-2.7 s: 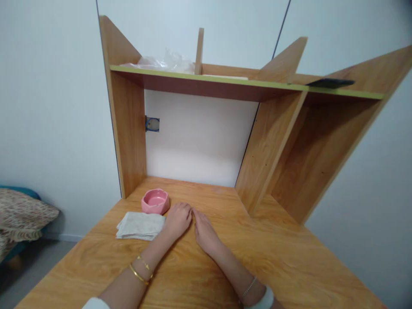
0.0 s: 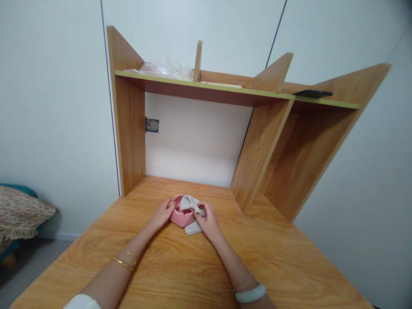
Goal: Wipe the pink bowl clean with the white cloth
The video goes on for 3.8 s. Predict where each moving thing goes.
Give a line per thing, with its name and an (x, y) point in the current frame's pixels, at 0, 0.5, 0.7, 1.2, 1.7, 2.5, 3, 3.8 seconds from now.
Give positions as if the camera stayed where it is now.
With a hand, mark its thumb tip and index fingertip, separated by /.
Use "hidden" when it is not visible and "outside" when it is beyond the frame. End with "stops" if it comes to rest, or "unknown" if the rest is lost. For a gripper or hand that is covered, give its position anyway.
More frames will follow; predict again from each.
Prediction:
left hand: (176, 202)/(179, 201) (177, 203)/(179, 202) (177, 203)/(179, 202) (178, 202)/(181, 200) (177, 202)/(181, 200) (182, 206)/(182, 194) (185, 211)/(184, 195) (187, 211)/(188, 196)
right hand: (195, 211)/(195, 208) (197, 205)/(195, 208) (194, 207)/(196, 206) (194, 209)/(197, 203) (194, 209)/(196, 203) (195, 209)/(205, 196) unknown

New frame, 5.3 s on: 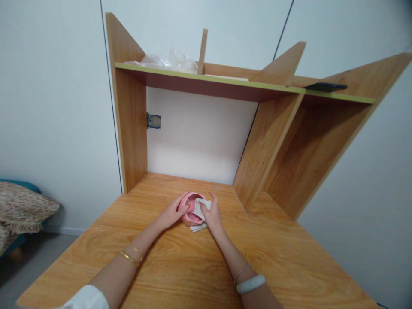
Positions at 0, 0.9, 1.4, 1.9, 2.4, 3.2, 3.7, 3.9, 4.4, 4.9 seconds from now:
pink bowl: hidden (193, 209) (192, 209) (192, 209) (194, 210) (199, 202) (197, 204) (197, 206) stops
right hand: (203, 205)/(209, 194) (202, 204)/(209, 193) (203, 205)/(209, 193) (203, 205)/(209, 194) (204, 206)/(208, 189) (210, 204)/(216, 192) (208, 204)/(218, 191) (209, 203)/(218, 190) (207, 204)/(217, 189) (207, 203)/(216, 188)

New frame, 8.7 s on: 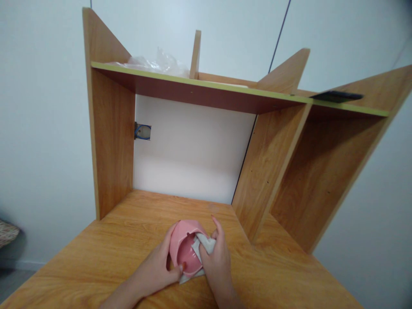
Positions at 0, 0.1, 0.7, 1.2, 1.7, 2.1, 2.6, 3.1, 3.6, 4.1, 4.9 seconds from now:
pink bowl: (187, 246) (187, 246) (187, 245) (187, 246) (186, 245) (186, 244) (183, 245) (175, 254) (172, 268) (173, 277) (173, 287)
white cloth: (201, 251) (200, 251) (200, 250) (199, 249) (199, 250) (199, 249) (197, 248) (188, 257) (189, 283) (192, 291) (192, 296)
left hand: (182, 265)/(176, 223) (182, 263)/(175, 222) (184, 262)/(175, 222) (184, 262)/(175, 223) (184, 263)/(175, 221) (184, 264)/(176, 223) (180, 251)/(176, 223) (171, 245)/(176, 228) (169, 250)/(181, 242) (174, 250)/(174, 232) (165, 292)/(165, 254)
right hand: (204, 241)/(213, 219) (203, 240)/(213, 219) (203, 244)/(210, 221) (202, 242)/(209, 222) (203, 243)/(207, 223) (202, 243)/(206, 223) (200, 241)/(207, 221) (189, 247)/(204, 218) (190, 267)/(198, 230) (193, 273)/(202, 240) (192, 276)/(208, 234)

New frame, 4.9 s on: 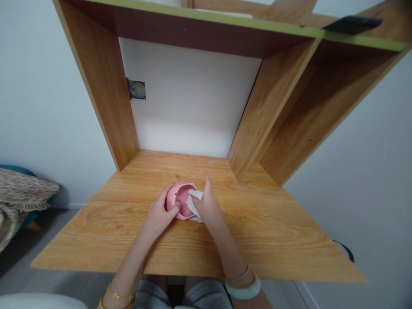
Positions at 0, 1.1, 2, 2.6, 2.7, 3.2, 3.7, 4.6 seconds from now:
pink bowl: (182, 201) (186, 201) (187, 198) (186, 202) (186, 202) (189, 198) (191, 196) (186, 195)
white cloth: (194, 205) (199, 203) (197, 204) (203, 204) (202, 204) (202, 204) (202, 206) (196, 205)
left hand: (177, 202)/(174, 186) (183, 197)/(183, 178) (184, 205)/(182, 181) (182, 206)/(183, 183) (184, 207)/(185, 184) (188, 203)/(179, 181) (189, 207)/(181, 180) (184, 200)/(179, 182)
right hand: (194, 196)/(205, 174) (196, 200)/(195, 193) (198, 196)/(218, 181) (200, 197)/(218, 180) (199, 197)/(219, 180) (202, 198)/(216, 184) (204, 197)/(217, 184) (197, 201)/(214, 183)

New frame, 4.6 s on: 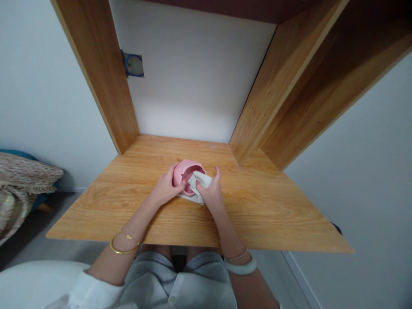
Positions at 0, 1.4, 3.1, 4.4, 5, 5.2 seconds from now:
pink bowl: (189, 177) hidden (232, 166) (233, 170) stops
white cloth: (198, 186) (189, 189) (193, 190) stops
right hand: (199, 182)/(216, 166) (201, 169)/(205, 160) (219, 166)/(216, 161) (208, 181)/(203, 176) (208, 181)/(208, 177) (209, 183)/(210, 177)

